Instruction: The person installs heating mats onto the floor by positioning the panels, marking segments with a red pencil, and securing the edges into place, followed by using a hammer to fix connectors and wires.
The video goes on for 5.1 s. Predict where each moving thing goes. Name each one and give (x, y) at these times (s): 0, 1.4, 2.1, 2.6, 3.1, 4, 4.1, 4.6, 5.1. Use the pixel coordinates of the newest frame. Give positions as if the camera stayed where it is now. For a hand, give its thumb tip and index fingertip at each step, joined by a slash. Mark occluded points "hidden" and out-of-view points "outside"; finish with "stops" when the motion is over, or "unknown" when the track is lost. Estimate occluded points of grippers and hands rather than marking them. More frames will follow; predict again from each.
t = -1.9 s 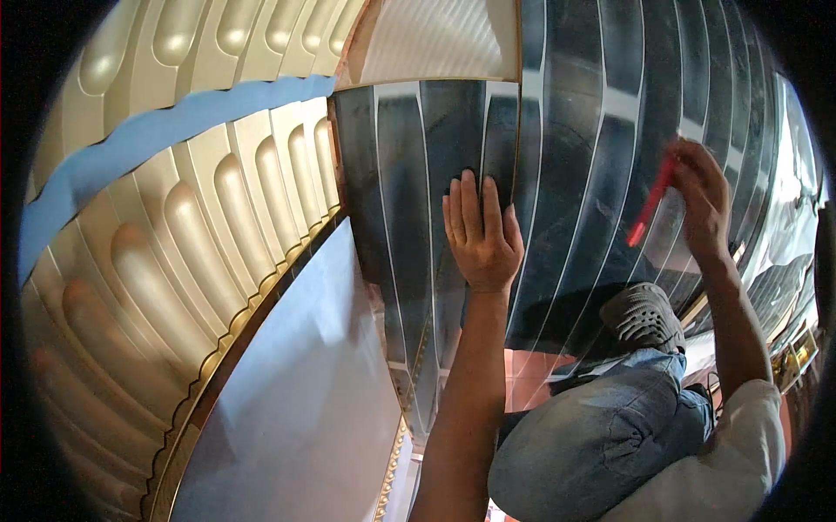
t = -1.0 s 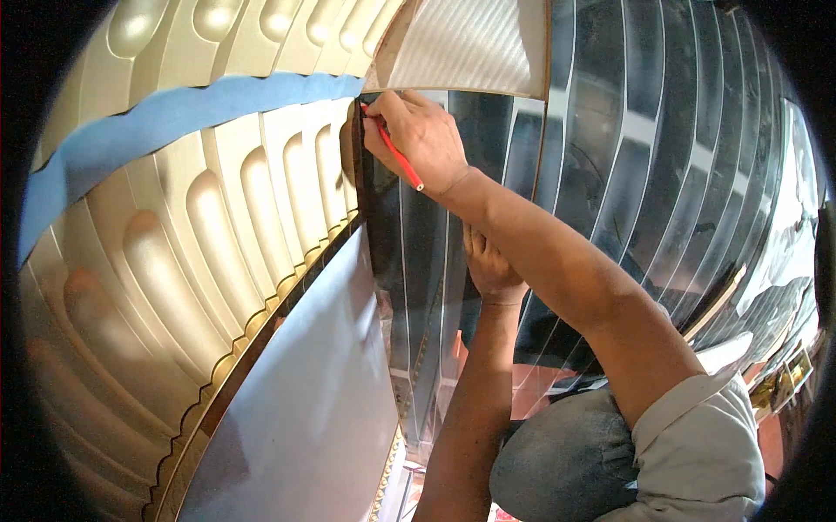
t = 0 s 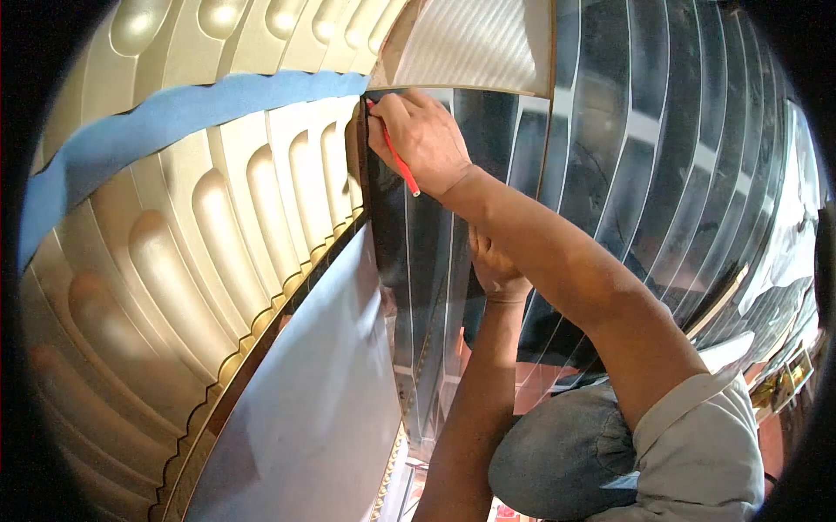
dark panel with white stripes: (441, 268) (445, 267) (448, 281) (450, 304) (475, 323) hidden hidden hidden (723, 515)
red pencil: (396, 154) (482, 138) (478, 78) (474, 56) (589, 101) hidden hidden hidden outside
left hand: (550, 232)/(520, 203) (524, 219)/(510, 192) (525, 322)/(514, 310) (481, 359)/(497, 334) (489, 376)/(487, 359) unknown
right hand: (377, 120)/(390, 117) (446, 121)/(449, 107) (468, 88)/(492, 56) (460, 71)/(486, 48) (564, 84)/(580, 75) unknown

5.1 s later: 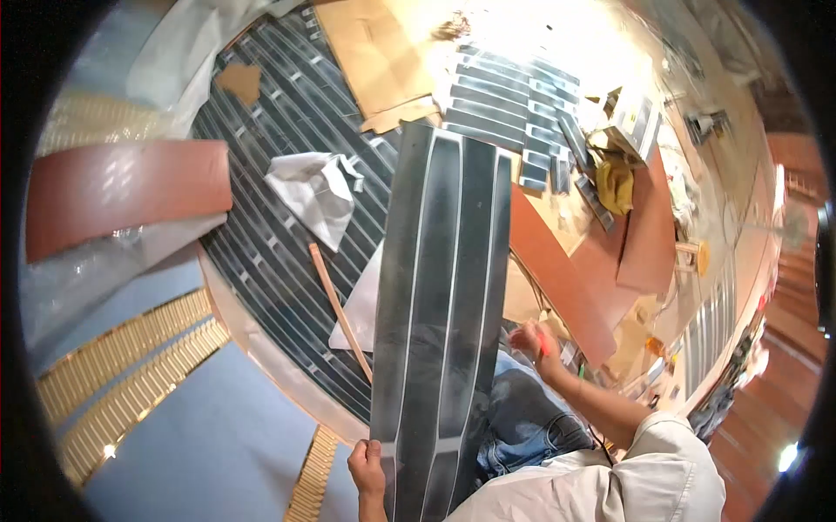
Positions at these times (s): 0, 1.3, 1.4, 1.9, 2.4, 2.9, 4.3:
dark panel with white stripes: (438, 326) (659, 220) (660, 217) (661, 221) (634, 229) (629, 240) (659, 202)
red pencil: (542, 343) hidden hidden hidden (669, 132) (648, 108) (674, 173)
left hand: (376, 440)/(376, 450) (648, 249)/(640, 263) (652, 247)/(643, 262) (654, 259)/(648, 273) (650, 299)/(641, 306) (673, 319)/(665, 333) (655, 297)/(653, 304)
right hand: (529, 327)/(520, 330) (672, 231)/(667, 244) (672, 229)/(668, 243) (675, 228)/(676, 243) (671, 126)/(671, 129) (642, 104)/(641, 111) (669, 164)/(666, 171)

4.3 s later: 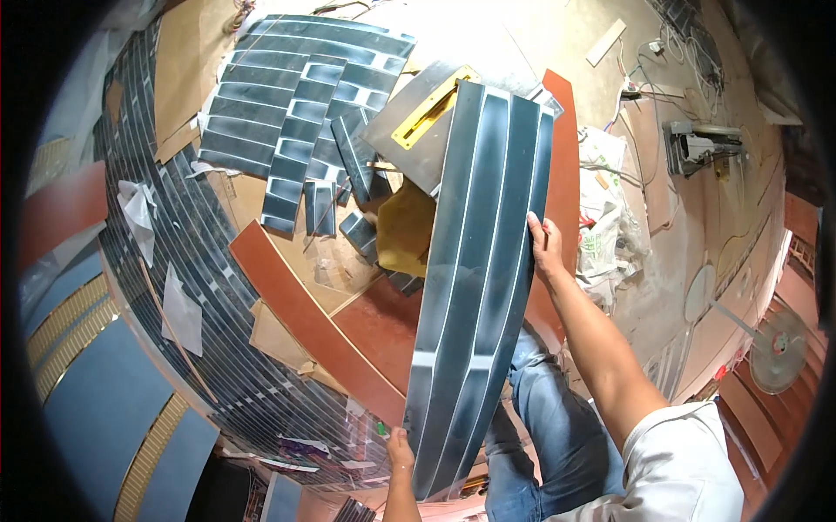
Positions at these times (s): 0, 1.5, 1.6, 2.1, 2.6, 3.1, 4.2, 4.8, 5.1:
dark panel with white stripes: (477, 287) (485, 288) (484, 288) (482, 295) (451, 319) (457, 325) (370, 521) (228, 515) (172, 473)
red pencil: (545, 235) (546, 233) (546, 233) (551, 233) (576, 167) hidden hidden hidden hidden
left hand: (402, 428)/(405, 432) (422, 426)/(424, 432) (422, 426)/(425, 431) (415, 437)/(417, 440) (361, 503)/(360, 504) outside outside outside outside
right hand: (534, 215)/(528, 226) (533, 215)/(529, 228) (533, 216)/(529, 228) (536, 219)/(530, 231) (571, 140)/(571, 147) (574, 100)/(570, 105) (581, 341)/(530, 338) (151, 414)/(154, 396) (101, 347)/(111, 346)

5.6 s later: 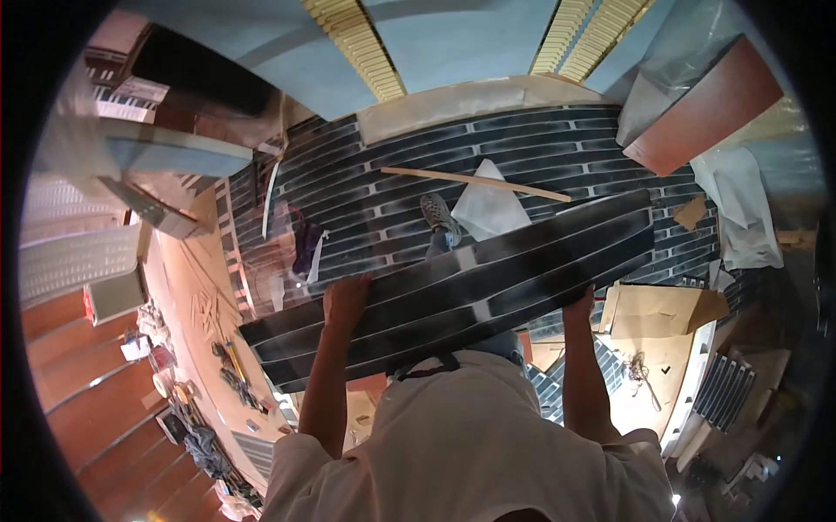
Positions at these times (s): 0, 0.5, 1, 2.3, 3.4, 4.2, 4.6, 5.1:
dark panel with white stripes: (464, 290) (466, 162) (465, 127) (458, 120) (467, 122) (469, 114) stops
red pencil: hidden hidden (531, 130) (525, 130) (525, 149) stops
left hand: (369, 275)/(361, 291) (378, 133)/(375, 139) (391, 119)/(390, 116) (419, 106)/(416, 106) (338, 153)/(340, 157) (330, 145)/(331, 146) (334, 149)/(333, 149) (332, 142)/(334, 143)
right hand: (593, 280)/(581, 268) (578, 178)/(570, 177) (528, 134)/(527, 142) (529, 138)/(533, 138) (573, 103)/(576, 106) (564, 89)/(564, 93) (566, 90)/(566, 92) (576, 92)/(575, 94)

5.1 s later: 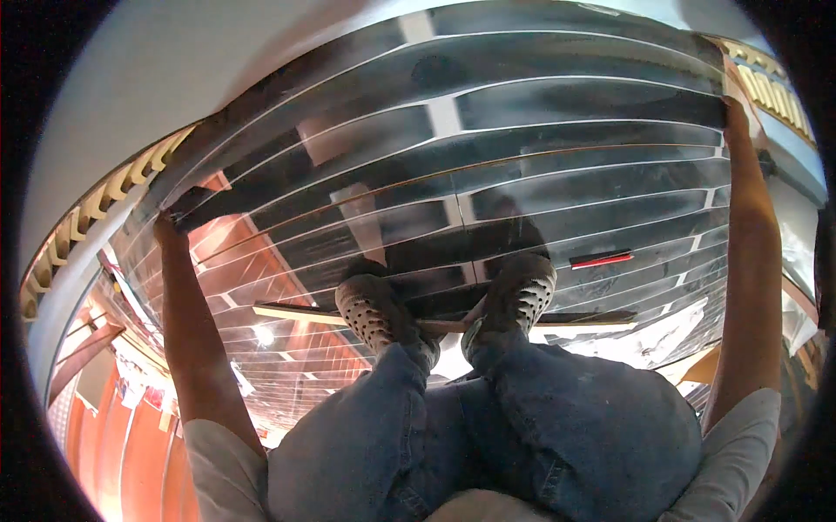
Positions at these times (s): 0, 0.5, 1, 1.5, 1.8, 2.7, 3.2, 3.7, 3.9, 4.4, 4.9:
dark panel with white stripes: (441, 102) (451, 102) (452, 114) (452, 113) (455, 110) (462, 99) (475, 97) (482, 95) (457, 100) (484, 96) (483, 105)
left hand: (173, 204)/(178, 198) (178, 206)/(181, 201) (182, 204)/(185, 198) (190, 208)/(192, 206) (188, 206)/(190, 203) (182, 206)/(181, 200) (191, 180)/(186, 171) (235, 136)/(226, 119) (248, 127)/(237, 110) (245, 115)/(239, 105) (232, 135)/(225, 113)
right hand: (728, 94)/(723, 94) (734, 102)/(727, 98) (727, 99)/(722, 101) (721, 97)/(726, 101) (727, 93)/(725, 96) (718, 96)/(719, 104) (714, 96)/(723, 105) (730, 120)/(737, 119) (713, 95)/(715, 100) (715, 85)/(713, 90) (718, 91)/(716, 95)

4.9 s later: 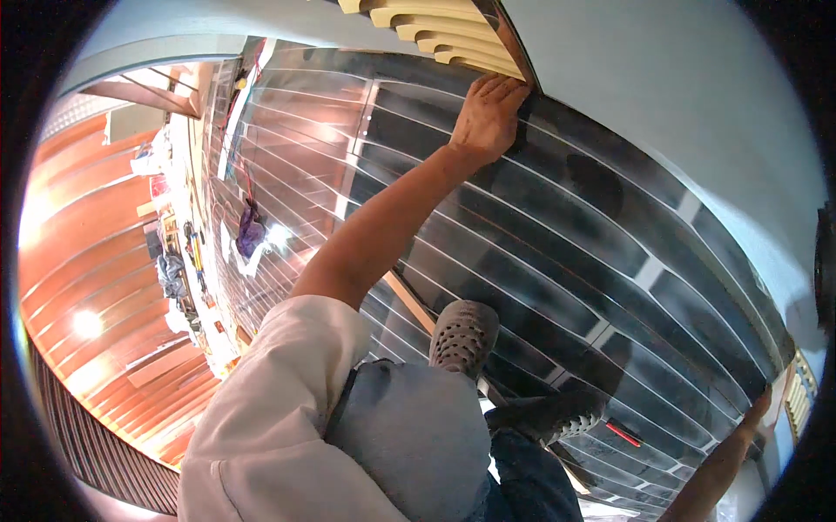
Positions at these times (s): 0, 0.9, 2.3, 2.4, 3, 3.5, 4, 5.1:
dark panel with white stripes: (640, 258) (650, 244) (655, 249) (639, 237) (634, 233) (609, 214) stops
left hand: (515, 105)/(530, 85) (491, 86)/(500, 68) (494, 79)/(506, 65) (498, 87)/(508, 72) (492, 134)/(500, 109) (396, 267)/(387, 236) (323, 332)/(319, 320) (263, 146)/(260, 139)
right hand: (769, 376)/(765, 377) (758, 371)/(761, 385) (735, 283)/(743, 266) (702, 259)/(711, 238) (669, 437)/(672, 429) (689, 401)/(703, 388) (723, 322)/(731, 312) (312, 113)/(328, 97)

